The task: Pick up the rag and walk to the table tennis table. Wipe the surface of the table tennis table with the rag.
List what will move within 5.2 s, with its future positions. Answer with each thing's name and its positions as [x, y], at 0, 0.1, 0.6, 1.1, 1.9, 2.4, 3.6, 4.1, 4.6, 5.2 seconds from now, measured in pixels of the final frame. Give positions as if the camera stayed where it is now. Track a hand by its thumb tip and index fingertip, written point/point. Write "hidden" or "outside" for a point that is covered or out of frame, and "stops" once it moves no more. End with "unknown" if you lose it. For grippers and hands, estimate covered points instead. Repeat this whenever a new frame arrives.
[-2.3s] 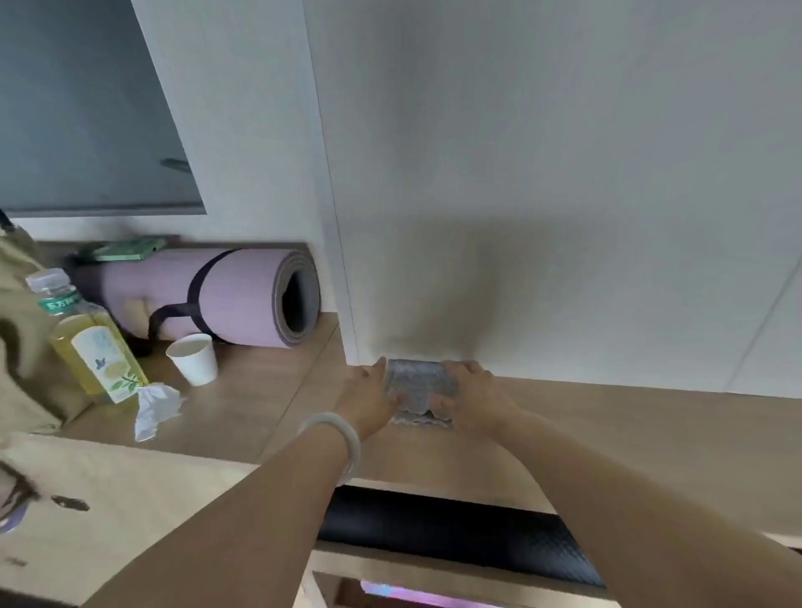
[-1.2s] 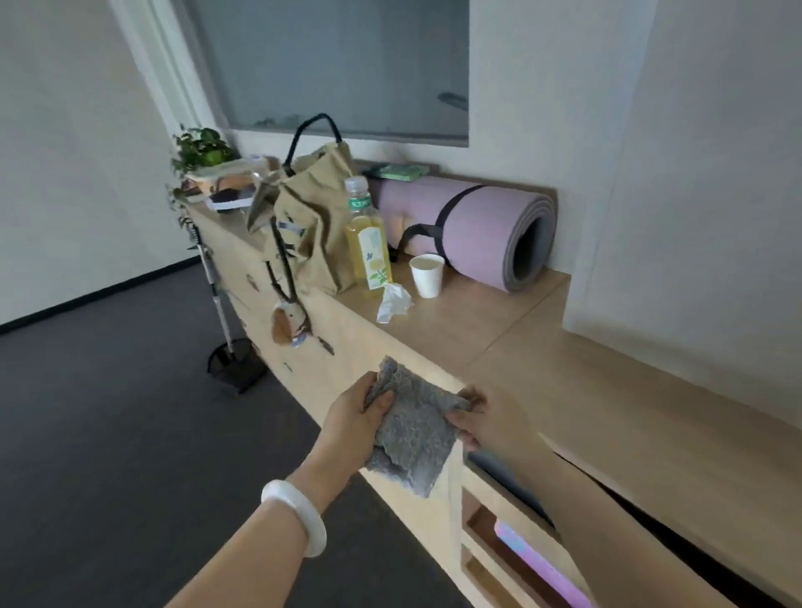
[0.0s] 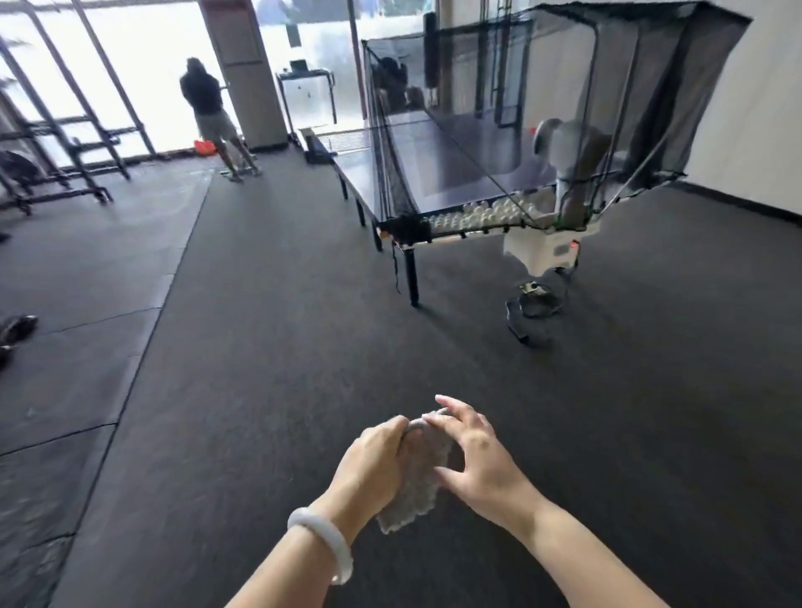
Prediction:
gray rag: [415, 476] [398, 429] [307, 300] [298, 232] [336, 186] [376, 190] [390, 196] [388, 204] [386, 205] [403, 210]
left hand: [413, 429]/[402, 447] [395, 383]/[387, 407] [306, 285]/[300, 287] [293, 232]/[293, 239] [329, 182]/[329, 181] [368, 186]/[378, 183] [392, 189]/[395, 190] [397, 188]/[405, 191] stops
right hand: [429, 468]/[421, 417] [404, 428]/[394, 385] [321, 291]/[323, 291] [306, 230]/[310, 224] [342, 185]/[348, 182] [377, 192]/[390, 190] [402, 194]/[403, 195] [391, 198]/[401, 205] [395, 200]/[405, 203] [413, 204]/[422, 206]

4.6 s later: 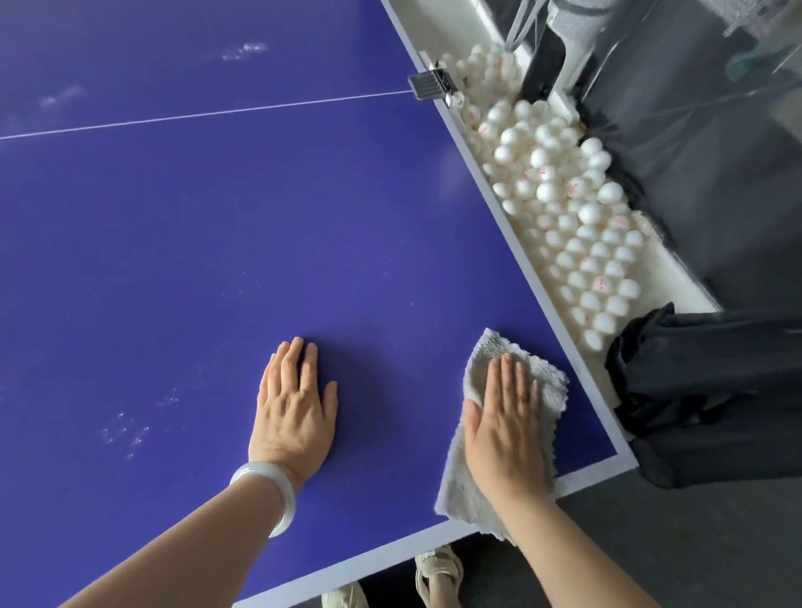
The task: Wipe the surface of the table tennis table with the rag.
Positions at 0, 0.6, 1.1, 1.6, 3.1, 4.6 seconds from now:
gray rag: [503, 435] [501, 374] [441, 314] [421, 337] [470, 231] [386, 154]
left hand: [329, 382]/[303, 352] [322, 382]/[302, 356] [309, 335]/[309, 313] [324, 308]/[313, 282] [359, 220]/[343, 205] [360, 223]/[344, 208]
right hand: [474, 395]/[505, 358] [493, 334]/[513, 309] [417, 287]/[432, 256] [388, 320]/[382, 288] [443, 216]/[441, 192] [358, 140]/[351, 119]

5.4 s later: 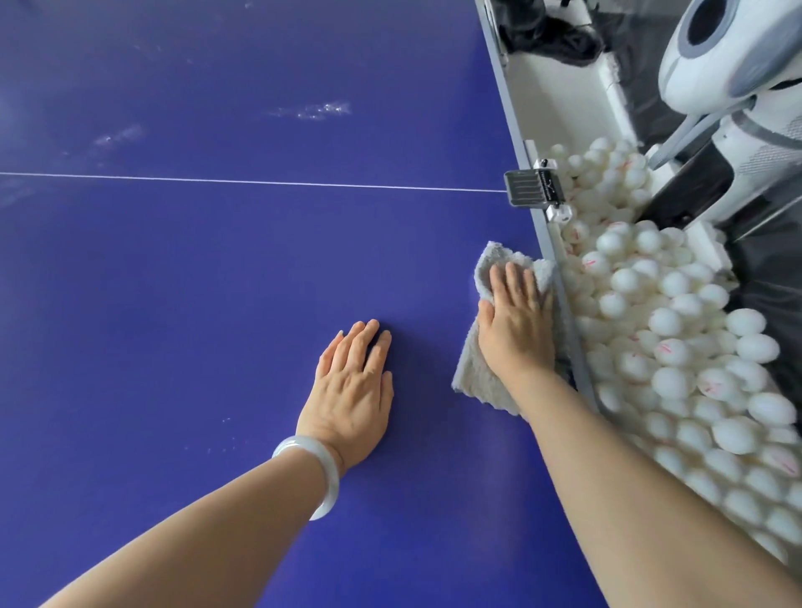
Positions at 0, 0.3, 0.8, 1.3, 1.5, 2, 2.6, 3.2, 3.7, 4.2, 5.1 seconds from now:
gray rag: [511, 332] [505, 445] [503, 402] [464, 416] [447, 581] [493, 552] [456, 475] [442, 394] [446, 442] [472, 471] outside
left hand: [380, 372]/[380, 333] [373, 369]/[381, 329] [345, 470]/[342, 419] [340, 466]/[343, 413] [335, 466]/[342, 413] [339, 466]/[343, 411] [335, 475]/[337, 426] [251, 519]/[253, 459] [250, 518]/[251, 458] [255, 511]/[252, 455] outside/[133, 607]
right hand: [484, 301]/[496, 269] [472, 414]/[462, 371] [469, 364]/[475, 325] [439, 373]/[438, 336] [405, 538]/[378, 483] [449, 515]/[428, 460] [415, 443]/[410, 394] [405, 369]/[411, 326] [404, 417]/[405, 368] [438, 445]/[445, 395] outside

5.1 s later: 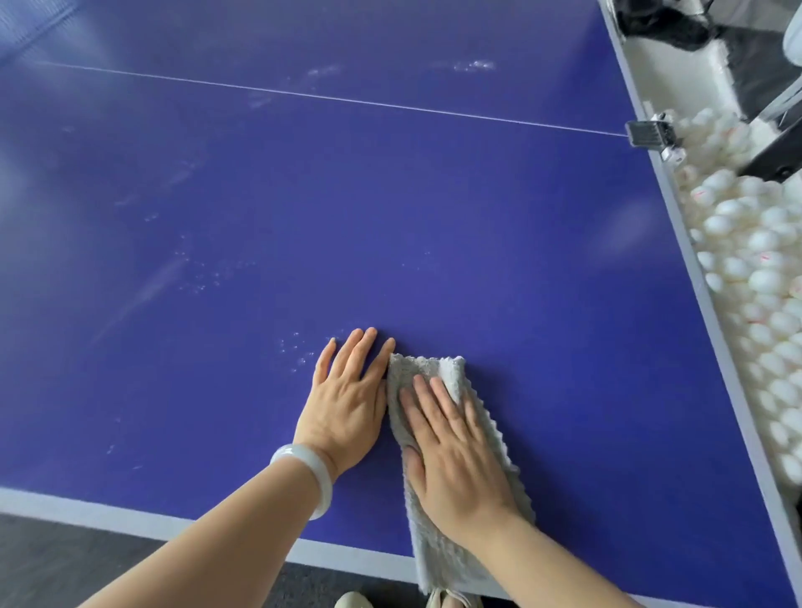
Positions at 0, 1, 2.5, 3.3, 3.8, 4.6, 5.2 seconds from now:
gray rag: [454, 471] [332, 404] [466, 352] [416, 269] [426, 236] [496, 169] [403, 283]
left hand: [377, 377]/[382, 343] [248, 342]/[249, 308] [265, 349]/[250, 318] [362, 259]/[348, 231] [362, 254]/[349, 230] [363, 261]/[349, 240] [333, 252]/[341, 225]
right hand: [411, 444]/[411, 392] [280, 396]/[268, 360] [431, 331]/[426, 295] [380, 257]/[373, 226] [392, 225]/[385, 200] [468, 148]/[475, 135] [439, 229]/[429, 208]

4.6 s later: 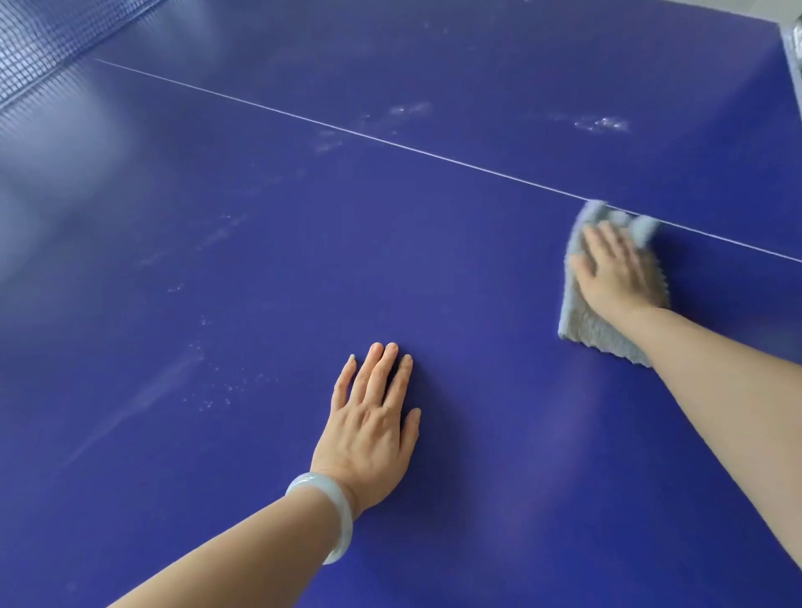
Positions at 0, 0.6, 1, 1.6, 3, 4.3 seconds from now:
gray rag: [612, 285] [460, 450] [468, 435] [449, 414] outside [40, 605]
left hand: [413, 408]/[401, 361] [376, 396]/[394, 353] [494, 440]/[496, 387] [483, 427]/[483, 373] outside/[390, 583] [85, 586]/[48, 529]
right hand: [580, 252]/[590, 230] [525, 389]/[516, 351] [548, 388]/[554, 352] [513, 387]/[519, 347] [406, 492]/[415, 426] [299, 507]/[317, 448]

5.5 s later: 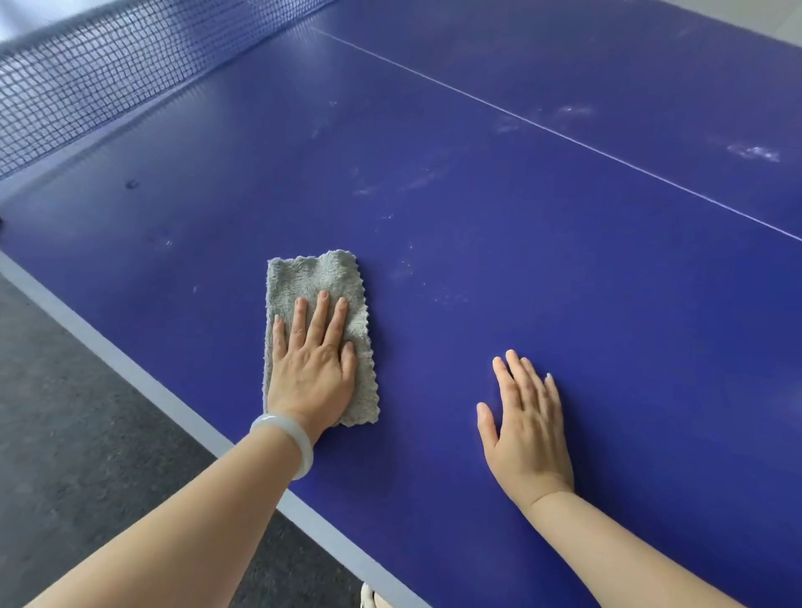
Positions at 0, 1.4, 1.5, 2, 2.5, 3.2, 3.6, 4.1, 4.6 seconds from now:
gray rag: [318, 341] [394, 209] [365, 216] [451, 207] [521, 268] [561, 244] [521, 175] [502, 137] [476, 181]
left hand: [346, 341]/[339, 296] [411, 218]/[420, 188] [385, 226]/[388, 196] [466, 220]/[481, 194] [539, 283]/[563, 257] [585, 257]/[607, 239] [542, 183]/[551, 161] [519, 143]/[523, 124] [495, 191]/[505, 167]
right hand: [483, 406]/[501, 362] [528, 289]/[553, 277] [529, 289]/[554, 278] [532, 292]/[554, 276] [554, 282]/[575, 267] [624, 243]/[658, 236] [616, 229]/[645, 234] [610, 231]/[632, 227] [611, 244]/[635, 225]

